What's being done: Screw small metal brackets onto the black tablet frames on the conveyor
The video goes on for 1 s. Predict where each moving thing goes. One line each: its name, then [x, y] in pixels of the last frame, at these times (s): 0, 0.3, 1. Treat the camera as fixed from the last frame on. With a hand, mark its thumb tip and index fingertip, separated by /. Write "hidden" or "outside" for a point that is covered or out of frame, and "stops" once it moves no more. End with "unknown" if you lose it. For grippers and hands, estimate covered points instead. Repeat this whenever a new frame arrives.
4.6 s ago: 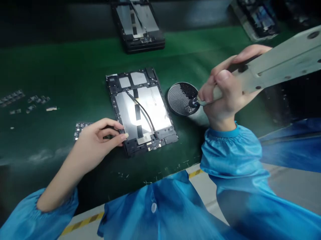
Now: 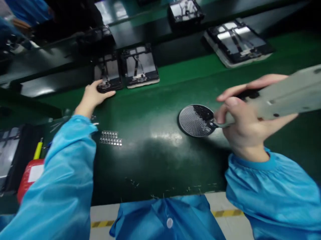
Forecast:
white electric screwdriver: [278, 99] [286, 95] [266, 96]
black tablet frame: [107, 71] [105, 73] [99, 72]
left hand: [118, 92]/[112, 82] [97, 86]/[92, 83] [96, 92]/[87, 88]
right hand: [221, 101]/[240, 88] [210, 108]/[228, 93] [205, 112]/[220, 96]

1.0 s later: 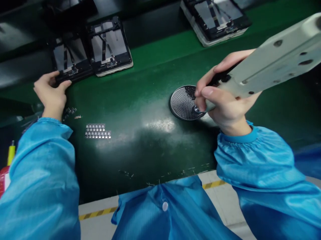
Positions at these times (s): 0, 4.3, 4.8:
white electric screwdriver: [268, 63] hidden [93, 137]
black tablet frame: [71, 55] [146, 117] [148, 116]
left hand: [71, 81]/[59, 76] [136, 139]/[130, 134] [137, 138]/[129, 128]

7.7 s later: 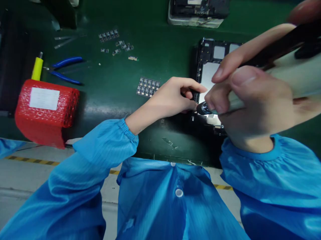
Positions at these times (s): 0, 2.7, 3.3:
black tablet frame: [223, 87] outside outside

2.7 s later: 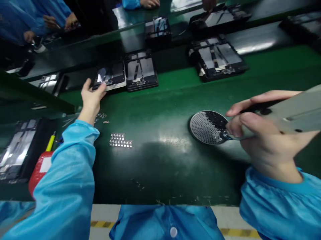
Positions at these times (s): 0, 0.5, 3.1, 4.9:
white electric screwdriver: [286, 115] [311, 111] hidden [139, 139]
black tablet frame: hidden [158, 111] [163, 134] [160, 133]

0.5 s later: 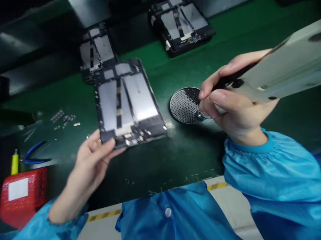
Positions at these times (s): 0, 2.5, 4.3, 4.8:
white electric screwdriver: [276, 72] hidden [99, 146] [106, 125]
black tablet frame: [128, 103] [140, 128] [136, 127] [140, 127]
left hand: [119, 137]/[116, 129] [135, 146]/[138, 145] [138, 146]/[133, 139] unknown

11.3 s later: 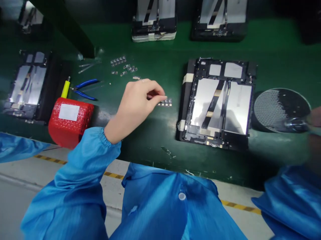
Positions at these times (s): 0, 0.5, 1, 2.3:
black tablet frame: [220, 103] [220, 103] [217, 102] [213, 103]
small metal bracket: [166, 97] [197, 116] hidden hidden
left hand: [164, 99]/[166, 99] [192, 117]/[200, 116] [188, 118]/[191, 102] [192, 119]/[187, 106]

